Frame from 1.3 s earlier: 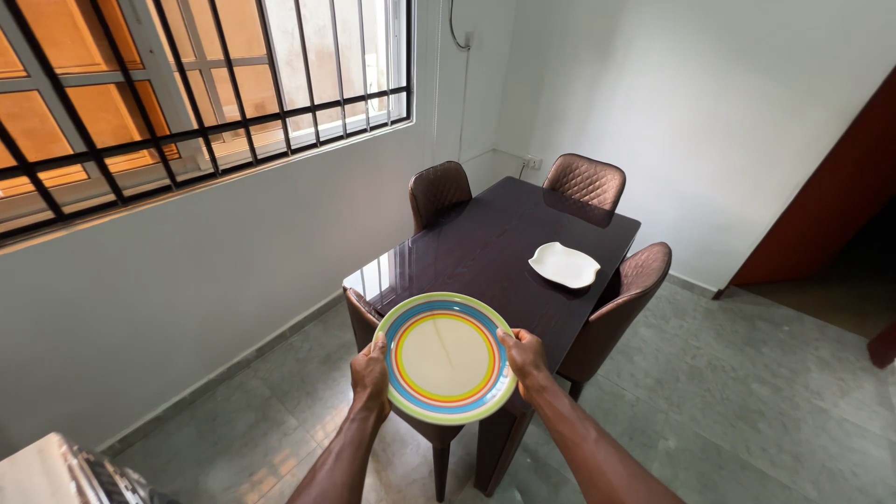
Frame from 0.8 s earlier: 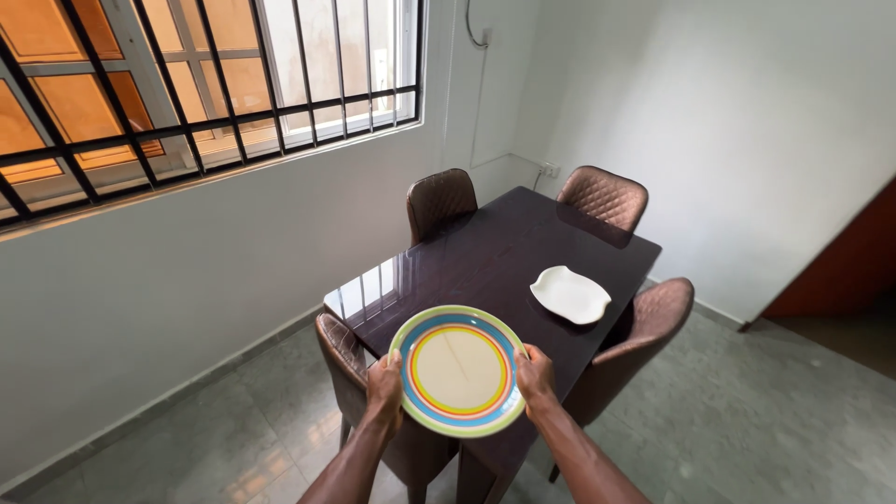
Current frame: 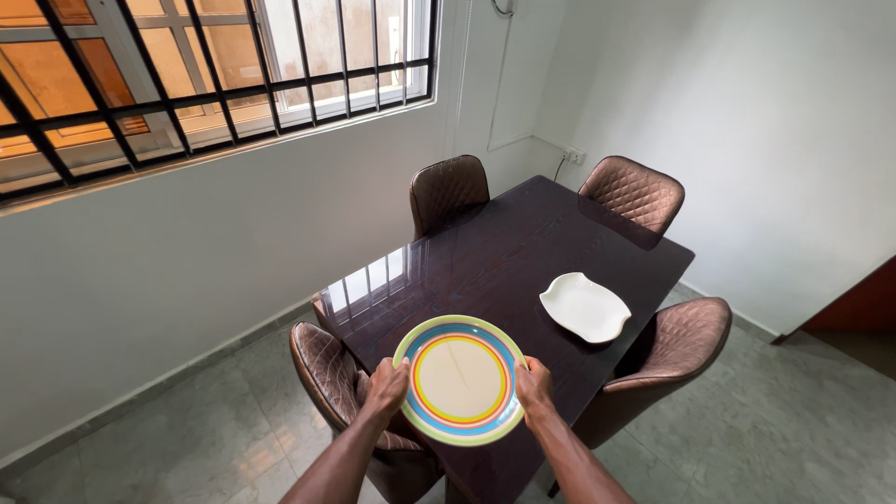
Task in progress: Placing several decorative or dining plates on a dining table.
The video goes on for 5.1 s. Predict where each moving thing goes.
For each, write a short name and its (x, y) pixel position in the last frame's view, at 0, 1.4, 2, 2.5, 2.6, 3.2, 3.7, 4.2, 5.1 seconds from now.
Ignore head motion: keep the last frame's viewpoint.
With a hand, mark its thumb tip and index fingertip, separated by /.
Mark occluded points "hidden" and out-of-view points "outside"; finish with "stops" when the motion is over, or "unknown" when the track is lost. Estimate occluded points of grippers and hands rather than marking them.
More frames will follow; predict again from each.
plate with colorful concentric stripes: (459, 379) (421, 322) (428, 306) (431, 315) (431, 315) (430, 316) (429, 318) (431, 317) (446, 311)
left hand: (405, 357)/(405, 372) (388, 354)/(388, 357) (395, 344)/(393, 347) (394, 358)/(381, 354) (394, 358)/(380, 355) (394, 359)/(379, 357) (392, 363)/(379, 358) (397, 359)/(384, 357) (400, 353)/(391, 346)
right hand: (517, 360)/(512, 360) (468, 337)/(470, 332) (470, 329)/(469, 326) (469, 333)/(469, 331) (469, 333)/(469, 332) (467, 334)/(467, 332) (468, 336)/(467, 334) (469, 334)/(469, 333) (453, 321)/(459, 310)

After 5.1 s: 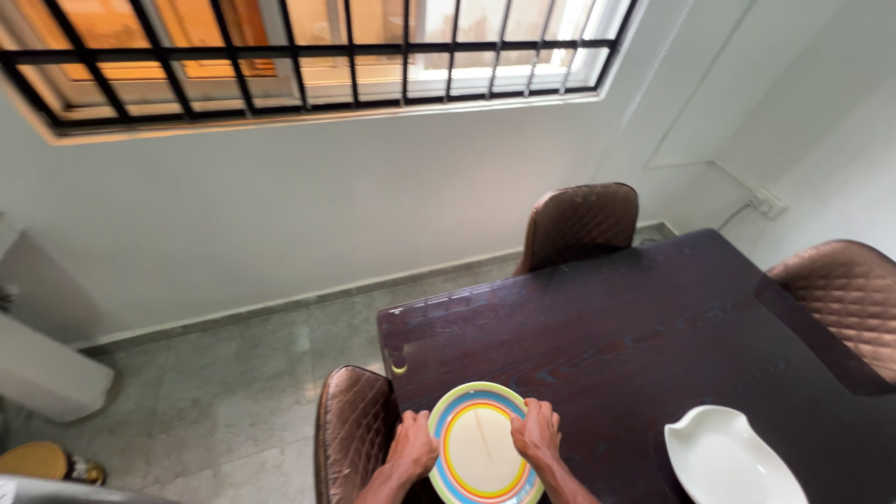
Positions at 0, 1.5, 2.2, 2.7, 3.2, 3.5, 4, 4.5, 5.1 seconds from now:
left hand: (432, 435)/(427, 415) outside outside outside outside unknown
right hand: (513, 415)/(527, 400) outside/(255, 460) outside outside outside unknown

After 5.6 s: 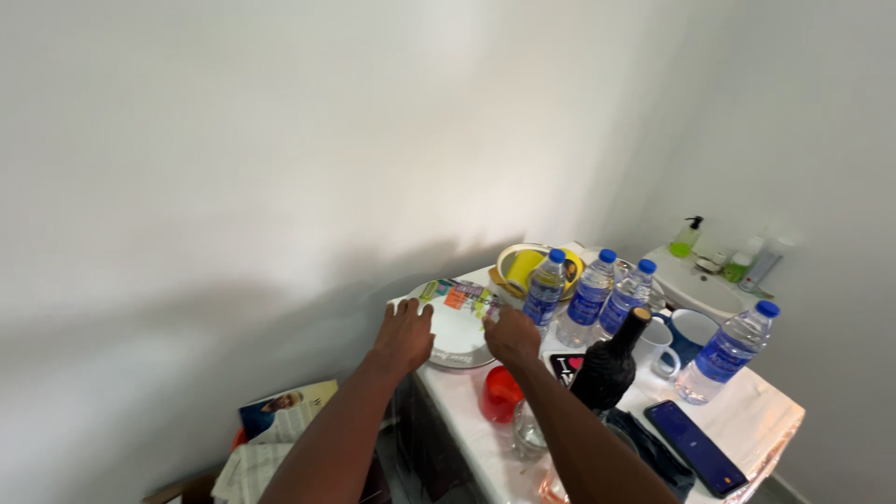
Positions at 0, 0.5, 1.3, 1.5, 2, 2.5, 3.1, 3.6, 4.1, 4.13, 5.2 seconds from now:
white Brooklyn print plate: (456, 326) (458, 321) (448, 339) (447, 341) (446, 343) (443, 340) (429, 326) (437, 342) (473, 397) (477, 401) outside
left hand: (430, 338)/(426, 308) (433, 320)/(428, 297) (411, 306)/(405, 299) (412, 308)/(406, 300) (412, 304)/(403, 298) (411, 300)/(400, 301) (388, 269)/(383, 280) (399, 281)/(394, 289) (429, 323)/(415, 339) (433, 326)/(419, 341) outside
right hand: (485, 319)/(501, 318) (490, 322)/(509, 325) (496, 340)/(508, 340) (494, 342)/(507, 342) (482, 344)/(500, 349) (482, 339)/(498, 345) (479, 316)/(496, 337) (502, 338)/(517, 361) (557, 403)/(569, 434) (564, 409)/(576, 440) outside

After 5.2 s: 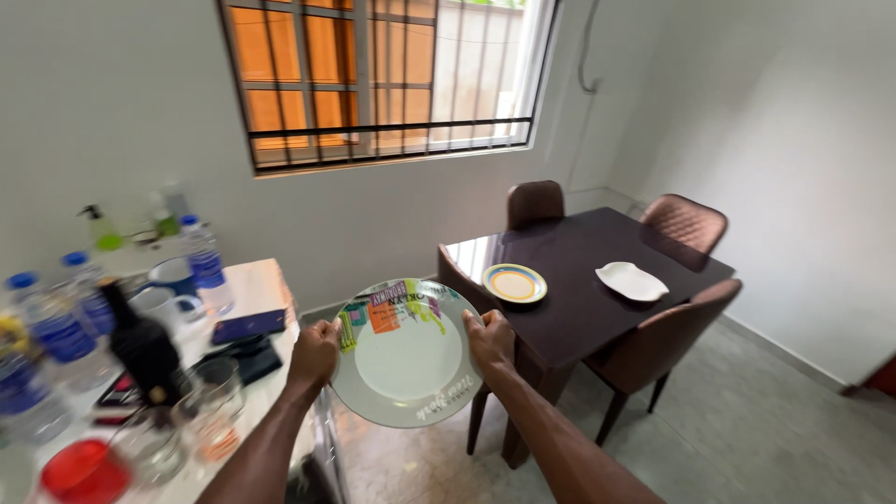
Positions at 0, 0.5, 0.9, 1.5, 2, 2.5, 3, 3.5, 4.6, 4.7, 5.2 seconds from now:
white Brooklyn print plate: (406, 353) (502, 340) (557, 350) (640, 345) (707, 331) (741, 319) (758, 298) (762, 278) (752, 239) (748, 235) (718, 224)
left hand: (336, 321)/(340, 344) (446, 299)/(441, 319) (509, 306)/(504, 322) (594, 303)/(583, 312) (664, 290)/(652, 300) (701, 282)/(689, 290) (727, 262)/(716, 276) (731, 247)/(724, 259) (722, 222)/(718, 234) (719, 218)/(715, 229) (691, 211)/(685, 221)
right hand: (467, 311)/(477, 329) (560, 313)/(569, 333) (620, 330)/(626, 350) (705, 335)/(707, 355) (773, 325)/(774, 344) (807, 320)/(807, 335) (817, 304)/(816, 314) (817, 281)/(814, 290) (786, 231)/(787, 239) (779, 229)/(780, 237) (744, 214)/(745, 222)

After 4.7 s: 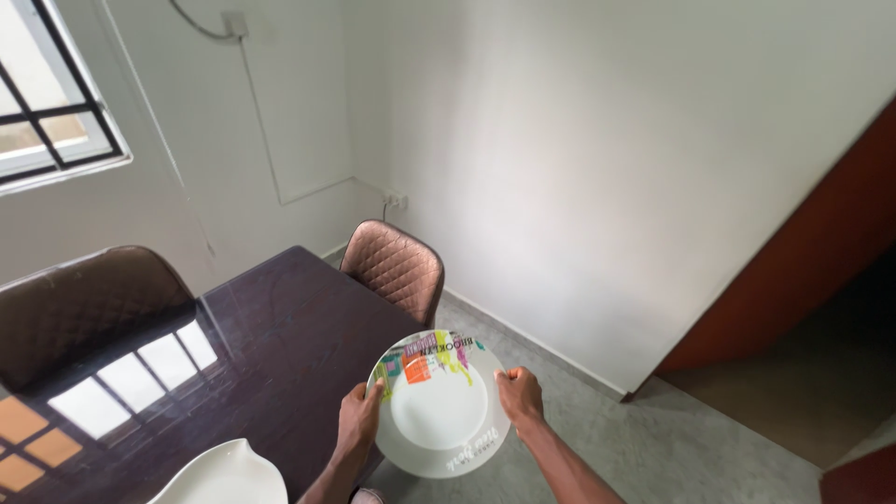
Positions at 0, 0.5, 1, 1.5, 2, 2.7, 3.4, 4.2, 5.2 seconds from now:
white Brooklyn print plate: (440, 403) (417, 338) (386, 312) (360, 290) (347, 282) (338, 285) (340, 289) (344, 282) (357, 260)
left hand: (379, 380)/(384, 393) (363, 330)/(365, 343) (340, 319)/(329, 334) (321, 312)/(306, 326) (317, 319)/(297, 329) (313, 322)/(291, 333) (314, 327)/(292, 339) (318, 323)/(297, 326) (276, 360)/(247, 354)
right hand: (496, 374)/(502, 384) (460, 316)/(466, 326) (419, 293)/(428, 298) (386, 287)/(394, 289) (367, 283)/(375, 286) (362, 289)/(365, 294) (365, 292)/(367, 297) (363, 286)/(368, 277) (293, 313)/(287, 301)

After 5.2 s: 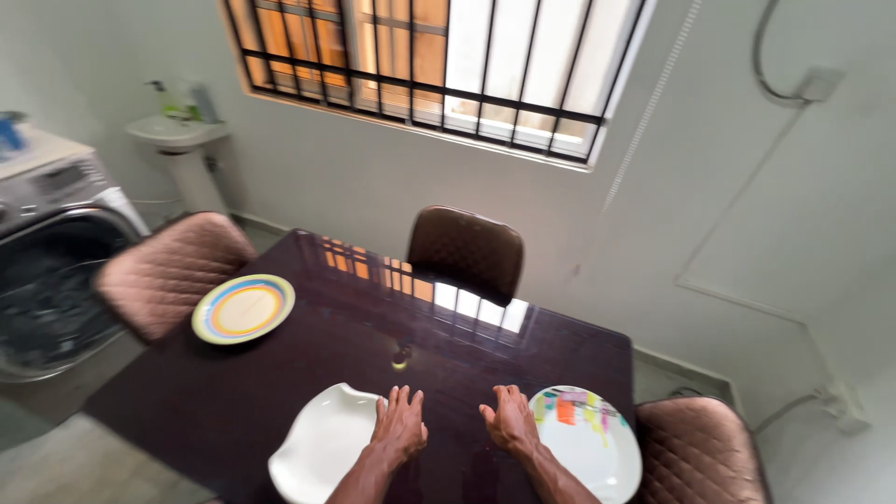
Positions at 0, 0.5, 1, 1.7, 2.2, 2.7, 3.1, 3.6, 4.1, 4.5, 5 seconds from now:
left hand: (419, 424)/(416, 391) (299, 453)/(299, 414) outside/(158, 463) outside outside outside outside outside outside outside outside
right hand: (481, 406)/(496, 389) (383, 422)/(403, 396) (262, 455)/(283, 416) (102, 474)/(118, 429) outside/(17, 404) outside outside outside outside outside outside

